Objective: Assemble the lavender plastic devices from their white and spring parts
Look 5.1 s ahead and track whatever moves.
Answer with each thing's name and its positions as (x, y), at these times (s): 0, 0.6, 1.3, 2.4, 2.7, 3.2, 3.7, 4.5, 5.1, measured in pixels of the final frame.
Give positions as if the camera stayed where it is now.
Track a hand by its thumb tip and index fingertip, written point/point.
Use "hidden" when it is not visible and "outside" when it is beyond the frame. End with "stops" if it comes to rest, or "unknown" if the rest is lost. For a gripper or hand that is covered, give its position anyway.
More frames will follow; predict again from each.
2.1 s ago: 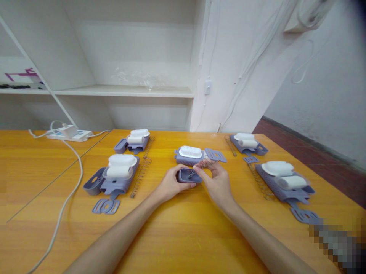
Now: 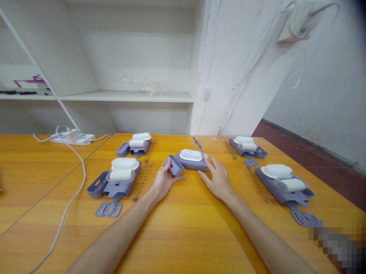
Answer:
lavender device body with white oval mount: (193, 160) (197, 165) (196, 166) (206, 161) (207, 162) (207, 162) (202, 167) (199, 168) (196, 168)
lavender end cap: (174, 166) (160, 162) (164, 163) (160, 163) (160, 163) (160, 161) (165, 164) (173, 168) (173, 168)
metal spring with lavender plate: (196, 145) (179, 154) (183, 155) (179, 154) (179, 152) (178, 156) (177, 164) hidden hidden
left hand: (171, 159)/(175, 158) (157, 156)/(156, 159) (162, 158)/(161, 158) (156, 157)/(156, 159) (157, 157)/(158, 159) (157, 155)/(159, 156) (168, 157)/(166, 153) (174, 161)/(175, 155) (174, 161)/(174, 153)
right hand: (202, 172)/(204, 158) (203, 177)/(207, 162) (196, 175)/(206, 162) (204, 170)/(214, 156) (205, 170)/(216, 153) (205, 171)/(215, 153) (202, 178)/(209, 157) (200, 180)/(207, 159) (198, 178)/(204, 159)

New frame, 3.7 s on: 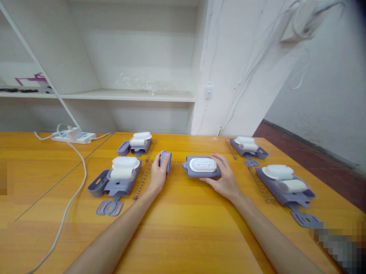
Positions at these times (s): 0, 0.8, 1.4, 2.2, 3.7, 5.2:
lavender device body with white oval mount: (202, 167) (200, 168) (197, 168) (195, 169) (196, 165) (196, 165)
lavender end cap: (166, 163) (174, 167) (174, 167) (174, 166) (176, 163) (177, 163)
left hand: (169, 157)/(167, 152) (175, 160)/(176, 155) (175, 160)/(175, 153) (179, 164)/(175, 156) (188, 175)/(172, 150) (187, 174)/(173, 150)

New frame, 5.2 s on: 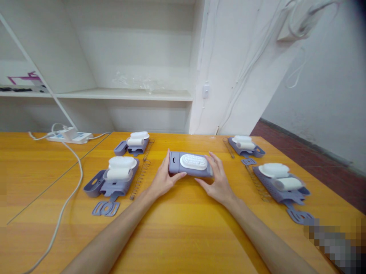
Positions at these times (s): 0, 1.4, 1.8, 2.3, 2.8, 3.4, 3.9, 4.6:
lavender end cap: (174, 162) (175, 171) (176, 173) (176, 172) (176, 161) (177, 162) (173, 167) (187, 183)
left hand: (184, 173)/(170, 150) (186, 184)/(177, 159) (187, 185)/(183, 161) (187, 183)/(176, 158) (187, 178)/(173, 150) (188, 178)/(176, 152) (186, 175)/(173, 154) (182, 171)/(181, 165)
right hand: (200, 177)/(206, 157) (201, 179)/(202, 159) (203, 178)/(200, 160) (202, 179)/(201, 160) (199, 180)/(203, 159) (199, 181)/(203, 159) (197, 182)/(201, 159) (203, 170)/(203, 173)

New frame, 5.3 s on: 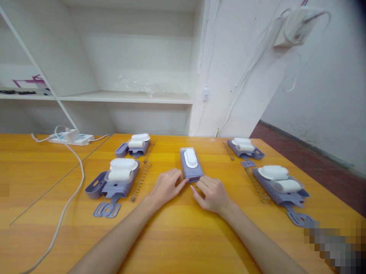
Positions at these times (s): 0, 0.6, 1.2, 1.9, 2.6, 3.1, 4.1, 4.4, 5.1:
lavender device body with white oval mount: (190, 162) (190, 154) (189, 145) stops
lavender end cap: (193, 175) (192, 166) (189, 154) stops
white oval mount: (273, 172) (273, 172) (273, 172) (273, 172) (266, 170) (249, 163) (191, 182) stops
right hand: (194, 188)/(199, 191) (194, 181)/(192, 169) (190, 166)/(189, 157) (220, 165)/(217, 159) (256, 170)/(267, 165) (243, 165)/(251, 156) (228, 163)/(226, 153) (256, 166)/(264, 164) (255, 169)/(261, 167)

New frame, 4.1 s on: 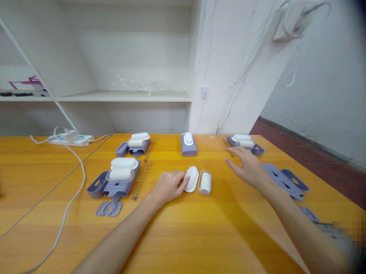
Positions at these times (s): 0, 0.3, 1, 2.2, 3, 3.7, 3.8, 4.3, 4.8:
white oval mount: (192, 179) (192, 179) (192, 179) (183, 167) (176, 163) (163, 166) stops
white roller: (205, 182) (205, 182) (205, 182) (194, 176) (198, 168) (215, 153) (218, 155) (213, 167) (214, 169)
clear plastic cover: (205, 190) (205, 190) (205, 190) (194, 184) (197, 171) (216, 156) (218, 158) hidden hidden
lavender device body with keyhole slots: (281, 181) (274, 183) (273, 183) (212, 180) (227, 178) (209, 184) (200, 184) (188, 171) (189, 171)
left hand: (188, 179)/(182, 184) (187, 179)/(182, 184) (187, 179)/(182, 185) (198, 187)/(191, 182) (177, 177)/(183, 169) (204, 208)/(207, 186) (205, 211)/(199, 186) (185, 181)/(189, 176) (192, 178)/(186, 168)
right hand: (228, 159)/(226, 149) (256, 162)/(264, 160) (255, 165)/(261, 163) (203, 166)/(205, 161) (193, 172)/(197, 165) (212, 154)/(218, 150) (214, 156)/(220, 153) (213, 170)/(209, 162) (212, 167)/(214, 164)

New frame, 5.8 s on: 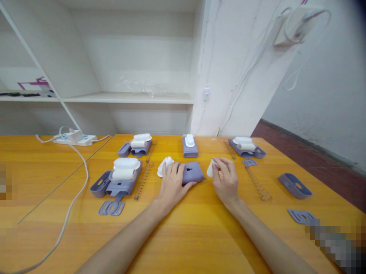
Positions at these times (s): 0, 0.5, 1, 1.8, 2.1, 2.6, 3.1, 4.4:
white roller: (211, 169) (209, 169) (205, 169) (204, 169) (204, 170) (202, 164) stops
clear plastic cover: hidden hidden (223, 172) (223, 172) (223, 172) (223, 172) (223, 165) (207, 163)
right hand: (215, 167)/(212, 158) (212, 162)/(210, 159) (204, 166)/(202, 160) (197, 179)/(203, 162) (198, 180)/(202, 161) (200, 176)/(199, 164) (222, 168)/(233, 156) (213, 165)/(208, 159)

